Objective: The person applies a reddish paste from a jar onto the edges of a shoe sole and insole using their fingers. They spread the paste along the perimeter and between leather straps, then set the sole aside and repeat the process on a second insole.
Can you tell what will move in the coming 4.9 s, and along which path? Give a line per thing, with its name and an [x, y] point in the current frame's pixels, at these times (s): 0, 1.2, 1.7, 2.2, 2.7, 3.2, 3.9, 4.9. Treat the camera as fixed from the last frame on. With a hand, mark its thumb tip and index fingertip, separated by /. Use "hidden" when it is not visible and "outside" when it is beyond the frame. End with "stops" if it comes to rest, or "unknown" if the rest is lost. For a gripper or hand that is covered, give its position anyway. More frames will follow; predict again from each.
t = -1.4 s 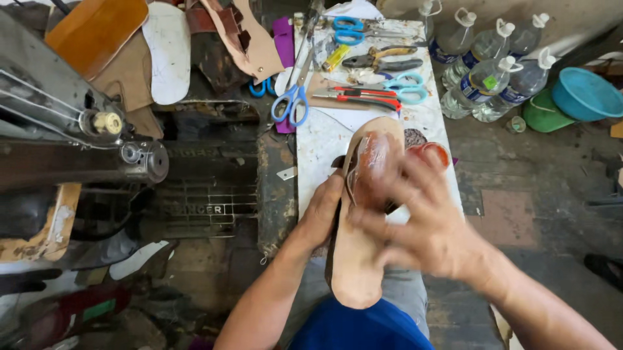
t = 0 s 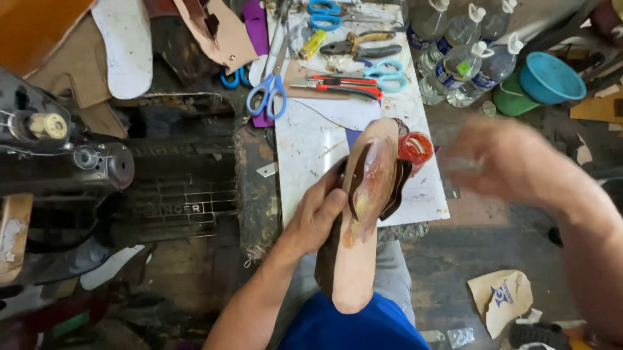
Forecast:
left hand: [341, 189]/[361, 158] [353, 200]/[361, 154] [360, 203]/[362, 158] [361, 207]/[365, 160] [359, 202]/[357, 155] [351, 203]/[356, 157] [356, 202]/[359, 156] [356, 201]/[355, 157]
right hand: [449, 156]/[456, 141] [444, 169]/[428, 161] [431, 187]/[403, 175] [444, 190]/[431, 170] [428, 173]/[411, 152] [477, 197]/[458, 169] [441, 194]/[419, 178] [431, 192]/[399, 181]

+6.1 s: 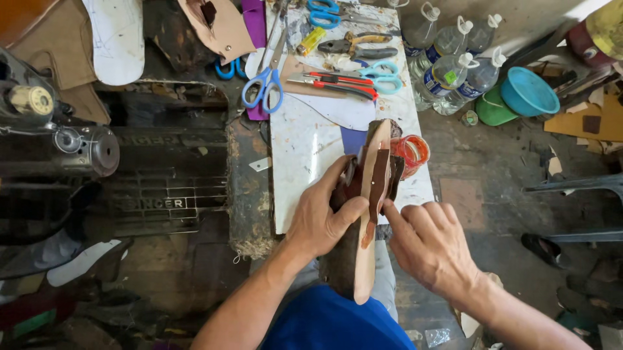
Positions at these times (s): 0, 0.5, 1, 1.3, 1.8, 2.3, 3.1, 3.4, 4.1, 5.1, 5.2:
brown leather sandal with tan insole on a shoe last: [364, 212] [367, 214] [363, 208] [363, 210] [365, 209] [364, 207] [364, 205] [363, 203] [366, 205] [312, 185] [300, 175]
left hand: [364, 198]/[359, 159] [356, 199]/[352, 155] [351, 191]/[345, 152] [351, 192]/[346, 153] [356, 195]/[345, 154] [361, 193]/[344, 150] [349, 188]/[344, 151] [348, 187]/[340, 149] [351, 188]/[344, 148] [272, 179]/[299, 160] [269, 194]/[282, 146]
right hand: [394, 228]/[386, 204] [423, 183]/[411, 148] [441, 166]/[441, 158] [420, 219]/[398, 197] [414, 186]/[389, 177] [400, 221]/[381, 208] [423, 183]/[419, 150] [431, 184]/[432, 171] [400, 227]/[386, 199] [434, 185]/[422, 154] [428, 190]/[410, 154]

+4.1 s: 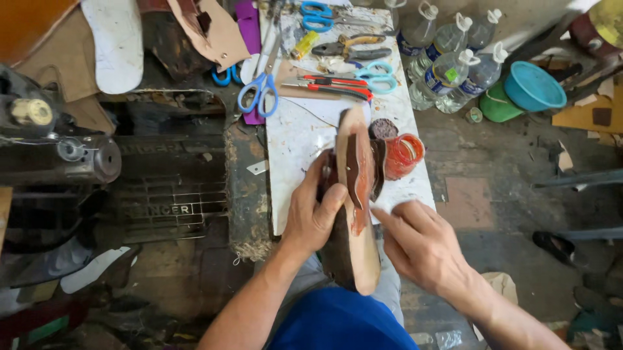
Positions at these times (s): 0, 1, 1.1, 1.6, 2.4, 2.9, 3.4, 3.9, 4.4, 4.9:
brown leather sandal with tan insole on a shoe last: [355, 201] [304, 184] [290, 175] [300, 207] [323, 225] [331, 235] [333, 236] [333, 233] [334, 232] [328, 225]
left hand: [337, 185]/[334, 147] [265, 179]/[292, 160] [258, 194]/[272, 147] [326, 216]/[313, 175] [318, 207]/[315, 185] [308, 232]/[304, 206] [320, 244]/[311, 218] [310, 236]/[307, 215] [318, 238]/[309, 215] [288, 208]/[310, 186]
right hand: [392, 223]/[376, 195] [426, 181]/[412, 150] [421, 186]/[402, 151] [438, 167]/[429, 141] [366, 250]/[354, 209] [373, 240]/[354, 193] [377, 252]/[351, 202] [376, 244]/[341, 225] [387, 217]/[356, 196] [380, 232]/[344, 220]

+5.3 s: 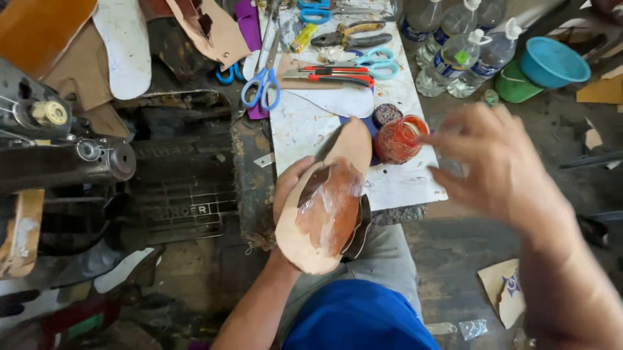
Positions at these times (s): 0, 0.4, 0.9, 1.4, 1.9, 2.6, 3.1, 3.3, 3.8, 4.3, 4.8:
brown leather sandal with tan insole on a shoe last: [329, 197] [329, 191] [329, 187] [327, 191] [324, 193] [327, 192] [330, 192] [329, 190] [346, 192] stops
left hand: [305, 168]/[312, 159] [313, 185]/[309, 162] [326, 199]/[306, 157] [322, 193]/[305, 168] [315, 200]/[303, 169] [324, 199]/[303, 168] [320, 197]/[309, 169] [319, 199]/[309, 169] [345, 194]/[327, 176] [339, 191]/[326, 176] [341, 191]/[323, 171]
right hand: [426, 174]/[419, 150] [425, 161]/[417, 136] [430, 142]/[426, 119] [359, 232]/[321, 189] [348, 247]/[316, 197] [363, 240]/[323, 201] [345, 257]/[318, 210] [347, 270]/[315, 232] [414, 171]/[403, 133] [439, 145]/[432, 130] [404, 221]/[381, 190]

